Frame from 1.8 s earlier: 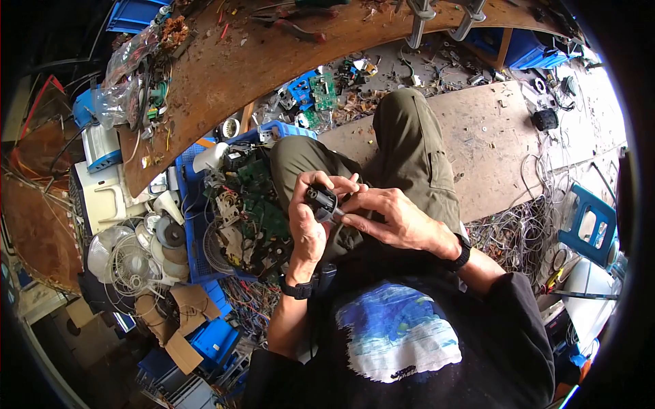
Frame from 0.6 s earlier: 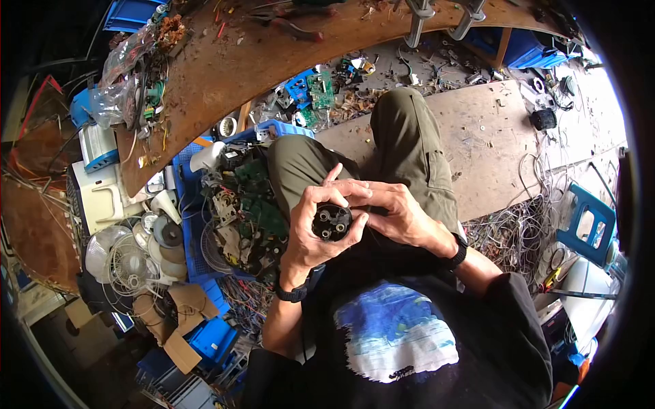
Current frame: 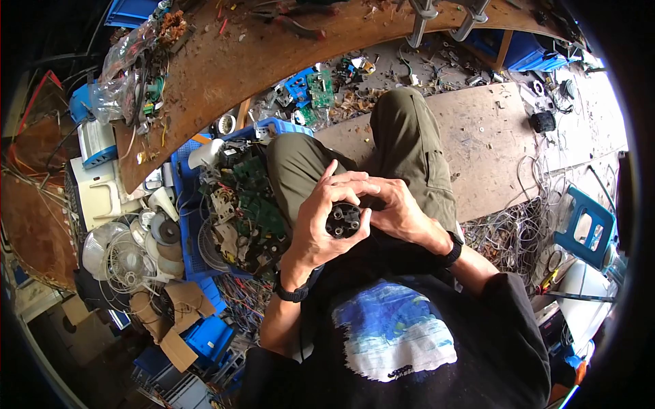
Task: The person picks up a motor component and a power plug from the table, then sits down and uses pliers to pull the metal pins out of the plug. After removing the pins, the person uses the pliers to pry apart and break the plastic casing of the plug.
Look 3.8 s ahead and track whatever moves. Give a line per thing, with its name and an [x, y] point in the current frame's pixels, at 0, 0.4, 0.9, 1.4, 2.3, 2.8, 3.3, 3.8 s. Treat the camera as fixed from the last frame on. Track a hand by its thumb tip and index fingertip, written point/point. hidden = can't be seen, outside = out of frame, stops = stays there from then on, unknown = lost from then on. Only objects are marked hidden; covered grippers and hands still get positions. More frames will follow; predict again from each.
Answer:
black power plug insert with metal pins: [343, 220] [355, 213] [348, 210] [344, 211] [348, 214] [344, 211] [341, 211] [339, 187]
left hand: [368, 210]/[356, 197] [364, 210]/[362, 190] [368, 205]/[355, 187] [372, 209]/[354, 186] [373, 208]/[358, 191] [371, 205]/[355, 189] [371, 205]/[350, 186] [356, 200]/[336, 164]
right hand: [357, 214]/[344, 189] [354, 210]/[348, 198] [355, 208]/[348, 198] [358, 210]/[350, 192] [356, 207]/[350, 190] [360, 209]/[351, 194] [357, 209]/[350, 195] [361, 209]/[351, 210]

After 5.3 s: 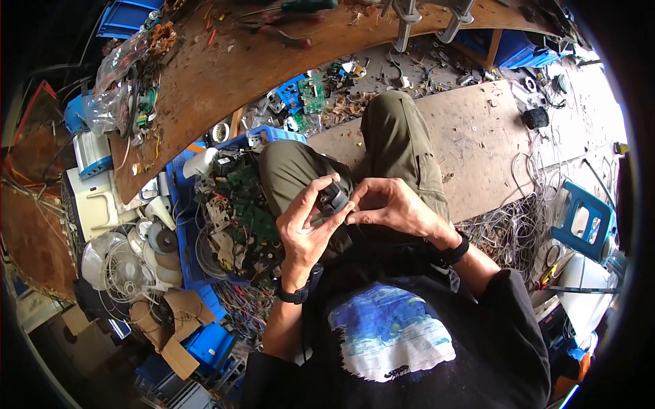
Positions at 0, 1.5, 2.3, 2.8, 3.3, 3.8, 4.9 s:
black power plug insert with metal pins: [333, 199] [344, 187] [346, 184] [350, 185] [342, 182] [339, 187] [352, 198]
left hand: [345, 206]/[329, 177] [333, 194]/[332, 174] [336, 188]/[337, 173] [333, 186]/[340, 173] [329, 187]/[330, 173] [339, 203]/[321, 178] [360, 220]/[345, 200]
right hand: [353, 217]/[352, 211] [350, 213]/[335, 218] [350, 205]/[342, 214] [354, 206]/[345, 217] [362, 197]/[354, 207] [361, 195]/[352, 198] [368, 192]/[354, 179]

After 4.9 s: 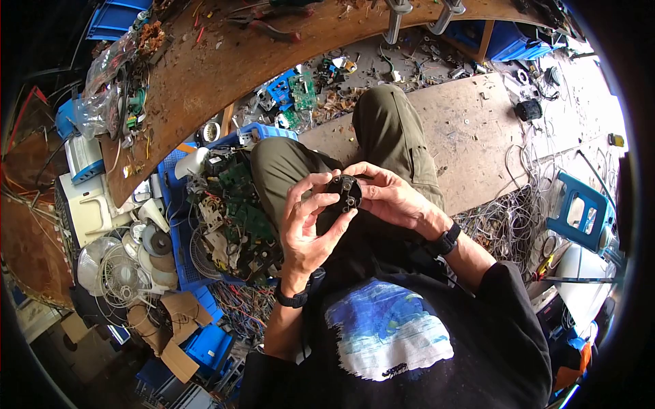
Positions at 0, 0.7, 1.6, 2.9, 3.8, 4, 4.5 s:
black power plug insert with metal pins: [345, 192] [332, 186] [321, 185] [309, 196] stops
left hand: [354, 215]/[338, 195] [343, 201]/[316, 179] [334, 200]/[317, 179] [321, 212]/[283, 182] [286, 192]/[290, 180] [287, 194]/[289, 177] [319, 215]/[288, 175]
right hand: [361, 186]/[347, 173] [362, 187]/[353, 184] [351, 191]/[339, 190] [343, 192]/[334, 199] [338, 196]/[340, 207] [337, 196]/[337, 206] [332, 194]/[324, 198]

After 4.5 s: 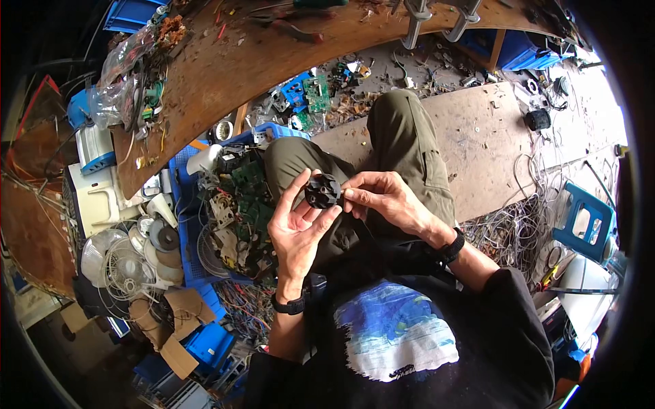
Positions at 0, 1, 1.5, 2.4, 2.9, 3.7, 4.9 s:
black power plug insert with metal pins: [322, 191] [304, 192] [271, 194] [248, 179] [280, 179] [354, 183] [362, 176]
needle-nose pliers with red and black handles: [285, 20] [285, 20] [285, 20] [284, 19] [390, 124] [429, 179] [423, 178]
left hand: [336, 211]/[307, 171] [315, 212]/[291, 175] [277, 202]/[267, 173] [227, 168]/[257, 166] [260, 160]/[289, 171] [329, 160]/[366, 186] [346, 150]/[371, 164]
right hand: [350, 191]/[340, 195] [322, 208]/[324, 209] [301, 207]/[309, 202] [278, 31]/[273, 7] [387, 175]/[375, 144] [464, 194]/[444, 172] [446, 183]/[439, 171]

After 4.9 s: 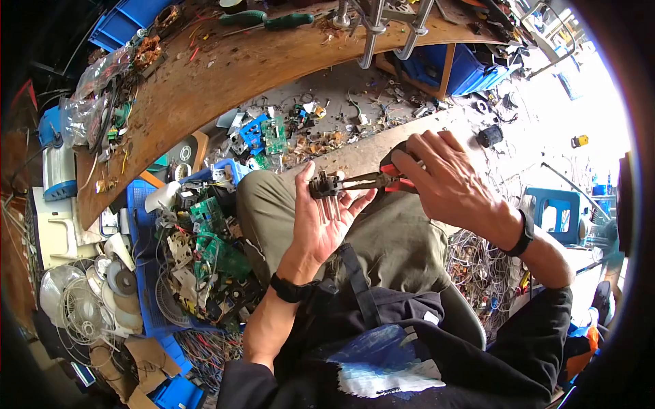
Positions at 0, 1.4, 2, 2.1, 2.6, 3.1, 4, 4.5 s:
black power plug insert with metal pins: [326, 187] [327, 186] [321, 179] [323, 182] [310, 175] [305, 172] [312, 183] [283, 190]
needle-nose pliers with red and black handles: [389, 180] [374, 192] [368, 200] [369, 206] [357, 218] [365, 181] [358, 223] [465, 116]
left hand: [309, 162]/[334, 174] [329, 169]/[332, 187] [324, 164]/[327, 177] [325, 169]/[327, 180] [303, 162]/[320, 160] [296, 163]/[306, 156] [285, 166]/[318, 163] [268, 174]/[294, 181]
right hand: [413, 178]/[405, 165] [396, 200]/[385, 187] [386, 219]/[379, 209] [386, 226]/[379, 218] [387, 251]/[379, 240] [379, 197]/[374, 176] [400, 244]/[367, 247] [472, 155]/[461, 141]

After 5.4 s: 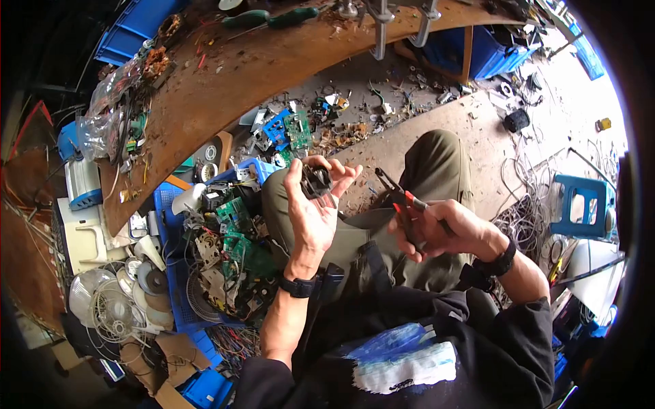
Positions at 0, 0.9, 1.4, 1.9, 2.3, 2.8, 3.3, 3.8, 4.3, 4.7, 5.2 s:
black power plug insert with metal pins: [316, 182] [333, 197] [331, 199] [332, 198] [337, 175] [341, 178] [350, 166] [346, 156] [329, 162] [324, 165] [341, 167]
needle-nose pliers with red and black handles: [404, 202] [388, 232] [387, 226] [385, 222] [384, 195] [389, 199] [392, 184] [390, 164] [412, 151] [416, 152] [399, 152]
left hand: [293, 164]/[323, 167] [321, 180]/[339, 176] [329, 184]/[340, 180] [335, 178]/[353, 188] [325, 155]/[346, 162] [343, 167]/[341, 170] [335, 149]/[344, 178] [328, 139]/[347, 169] [312, 144]/[330, 171] [312, 145]/[335, 172] [332, 147]/[353, 176]
right hand: [426, 228]/[392, 229] [410, 259]/[384, 255] [408, 255]/[389, 254] [395, 240]/[397, 233] [391, 207]/[395, 202] [402, 219]/[402, 212] [400, 192]/[402, 189] [402, 174]/[399, 162] [421, 160]/[412, 146] [429, 154]/[423, 138] [414, 149]/[406, 135]

